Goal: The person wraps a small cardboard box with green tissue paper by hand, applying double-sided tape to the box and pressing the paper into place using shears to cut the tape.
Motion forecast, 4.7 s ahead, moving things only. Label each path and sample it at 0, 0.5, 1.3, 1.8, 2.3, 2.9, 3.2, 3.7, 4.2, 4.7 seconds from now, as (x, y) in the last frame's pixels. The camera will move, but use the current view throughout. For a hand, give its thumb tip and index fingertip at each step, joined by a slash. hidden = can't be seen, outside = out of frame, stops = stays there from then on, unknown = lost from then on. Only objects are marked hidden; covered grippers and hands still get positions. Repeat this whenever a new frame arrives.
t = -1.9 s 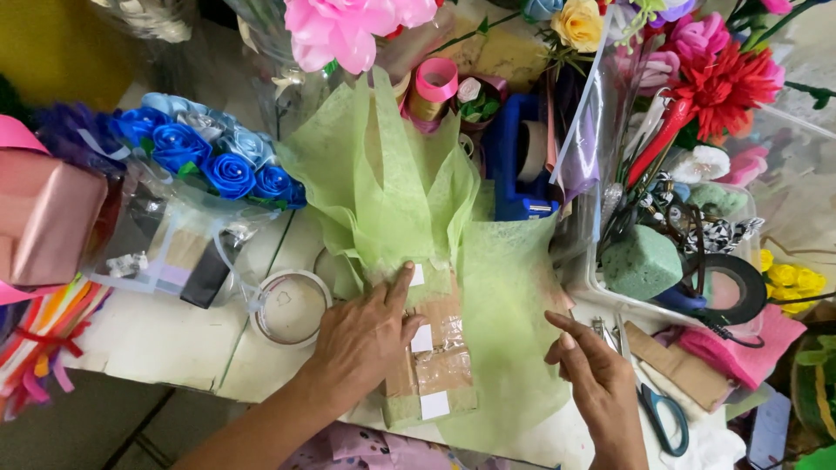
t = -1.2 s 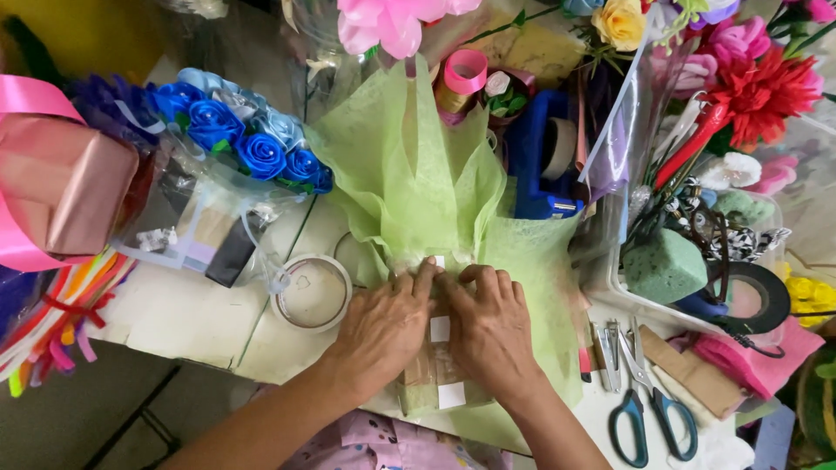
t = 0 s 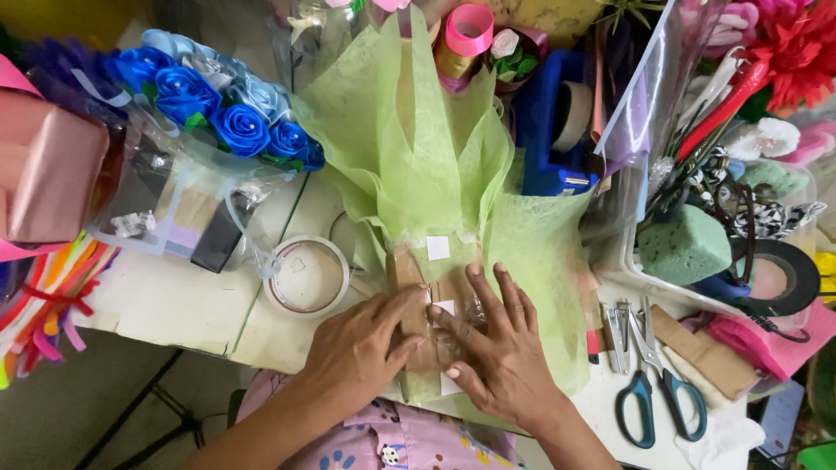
left hand: (417, 340)/(417, 286) (428, 366)/(420, 294) (432, 396)/(431, 353) (459, 382)/(450, 378) stops
right hand: (444, 365)/(434, 306) (457, 426)/(450, 376) (469, 422)/(463, 358) (506, 377)/(502, 335) (499, 370)/(488, 333) (497, 366)/(485, 333) (496, 366)/(485, 332) (498, 364)/(485, 333) (499, 361)/(485, 331) (483, 373)/(488, 322)

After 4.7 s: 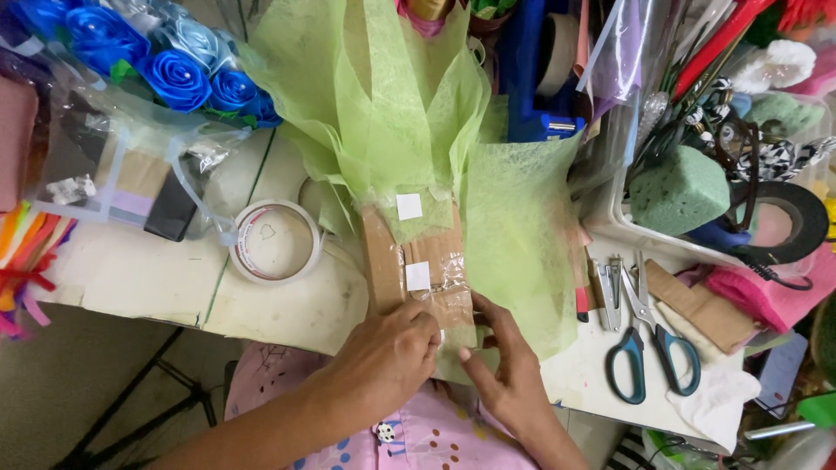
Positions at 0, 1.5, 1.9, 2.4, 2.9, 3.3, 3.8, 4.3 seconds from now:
left hand: (438, 355)/(432, 350) (434, 346)/(439, 346) (437, 347)/(439, 344) (437, 348)/(441, 344) (442, 349)/(440, 351) (432, 341)/(441, 335) stops
right hand: (463, 349)/(470, 295) (455, 355)/(472, 297) (452, 353)/(472, 297) (449, 351)/(470, 296) (450, 353)/(474, 300) (449, 357)/(473, 302) (455, 364)/(469, 301) (449, 354)/(468, 301)

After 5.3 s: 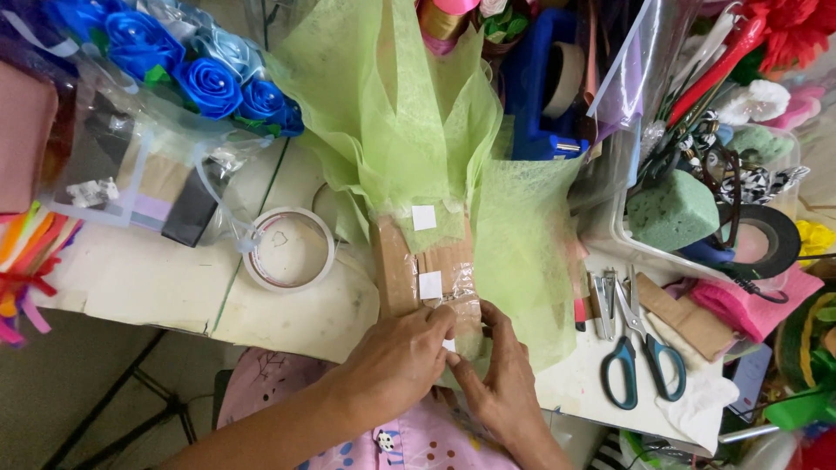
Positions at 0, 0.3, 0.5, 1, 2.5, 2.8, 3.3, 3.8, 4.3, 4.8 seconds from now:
white tape backing square: (449, 345) (449, 345) (449, 345) (449, 345) hidden hidden (452, 351) (485, 352) (522, 354) (563, 355)
left hand: (444, 350)/(446, 342) (437, 348)/(448, 341) (440, 351)/(446, 342) (441, 351)/(445, 342) (435, 354)/(437, 360) (437, 349)/(438, 351) (442, 354)/(436, 353) (441, 349)/(435, 361) (430, 388)/(419, 395) (502, 374)/(502, 359)
right hand: (451, 354)/(471, 305) (458, 361)/(473, 307) (455, 358)/(475, 304) (454, 358)/(475, 305) (465, 368)/(474, 304) (464, 369)/(475, 305) (463, 366)/(477, 304) (462, 367)/(475, 305) (483, 365)/(497, 307) (551, 356)/(543, 362)

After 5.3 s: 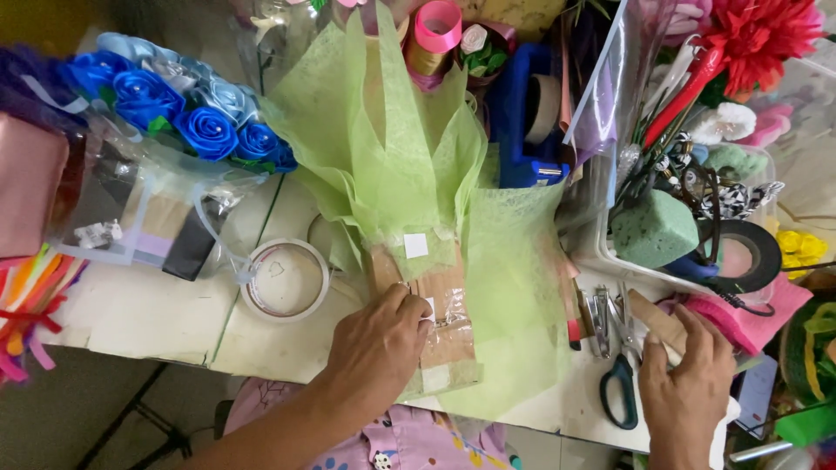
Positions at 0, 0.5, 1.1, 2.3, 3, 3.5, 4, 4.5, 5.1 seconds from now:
white tape backing square: (595, 348) (641, 329) stops
left hand: (424, 326)/(423, 319) (421, 324)/(415, 315) (411, 327)/(416, 315) (407, 320)/(407, 325) (396, 324)/(410, 325) (408, 327)/(409, 327) (410, 325)/(411, 327) (414, 324)/(408, 326) (418, 323)/(413, 323)
right hand: (652, 338)/(675, 308) (465, 340)/(458, 323) (456, 333)/(454, 322) stops

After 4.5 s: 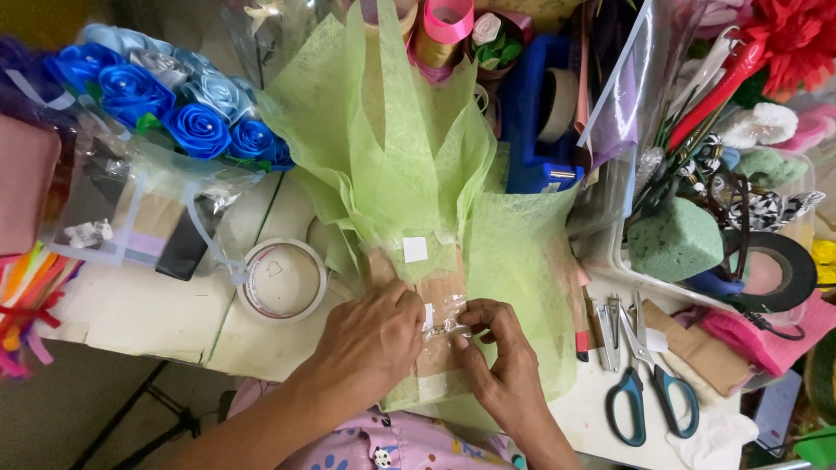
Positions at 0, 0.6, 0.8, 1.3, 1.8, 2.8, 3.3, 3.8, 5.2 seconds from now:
white tape backing square: (427, 316) (419, 314) (417, 314) (410, 313) (514, 371) (636, 360) stops
left hand: (417, 324)/(411, 327) (421, 323)/(416, 323) (421, 321)/(419, 324) (391, 314)/(391, 321) (497, 374)/(487, 377) (416, 264)/(418, 261) (401, 265)/(405, 274) (394, 268)/(402, 279) (406, 267)/(403, 278)
right hand: (462, 340)/(462, 327) (460, 339)/(462, 326) (460, 339)/(462, 326) (459, 339)/(461, 327) (507, 379)/(497, 374) (482, 312)/(475, 287) (456, 297)/(447, 271) stops

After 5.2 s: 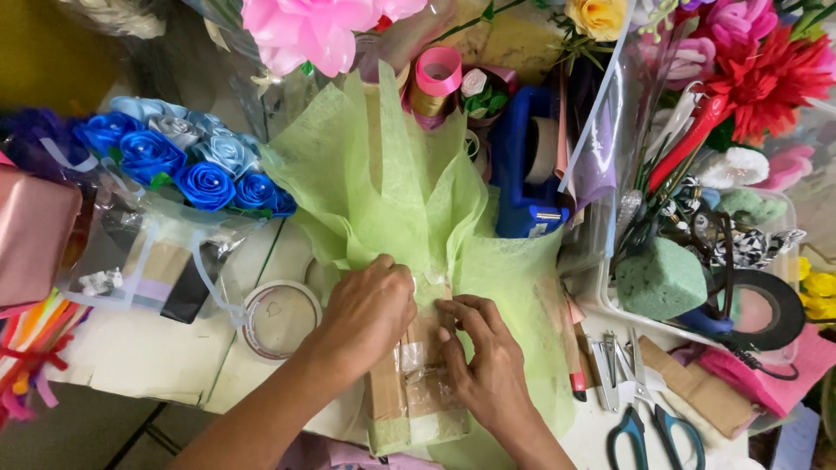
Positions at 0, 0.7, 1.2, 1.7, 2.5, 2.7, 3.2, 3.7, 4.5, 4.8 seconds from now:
white tape backing square: (410, 285) (410, 285) (410, 285) (410, 285) (406, 289) (405, 289) (402, 292) (452, 347) hidden hidden
light green tissue paper sheet: (520, 308) (520, 308) (520, 308) (520, 308) (520, 308) (520, 308) (520, 308) (520, 308) (529, 325) (546, 320)
left hand: (399, 301)/(396, 312) (391, 305)/(394, 319) (399, 308)/(400, 301) (397, 303)/(398, 300) (404, 295)/(400, 293) (407, 294)/(400, 295) (398, 297)/(394, 302) (438, 353)/(435, 352) (511, 229)/(512, 247) (554, 281)/(544, 279)
right hand: (449, 330)/(440, 305) (445, 330)/(439, 306) (447, 333)/(440, 307) (448, 332)/(440, 307) (439, 339)/(430, 303) (432, 338)/(419, 303) (431, 337)/(419, 305) (481, 347)/(460, 311) (699, 413)/(707, 384) (655, 385)/(642, 352)

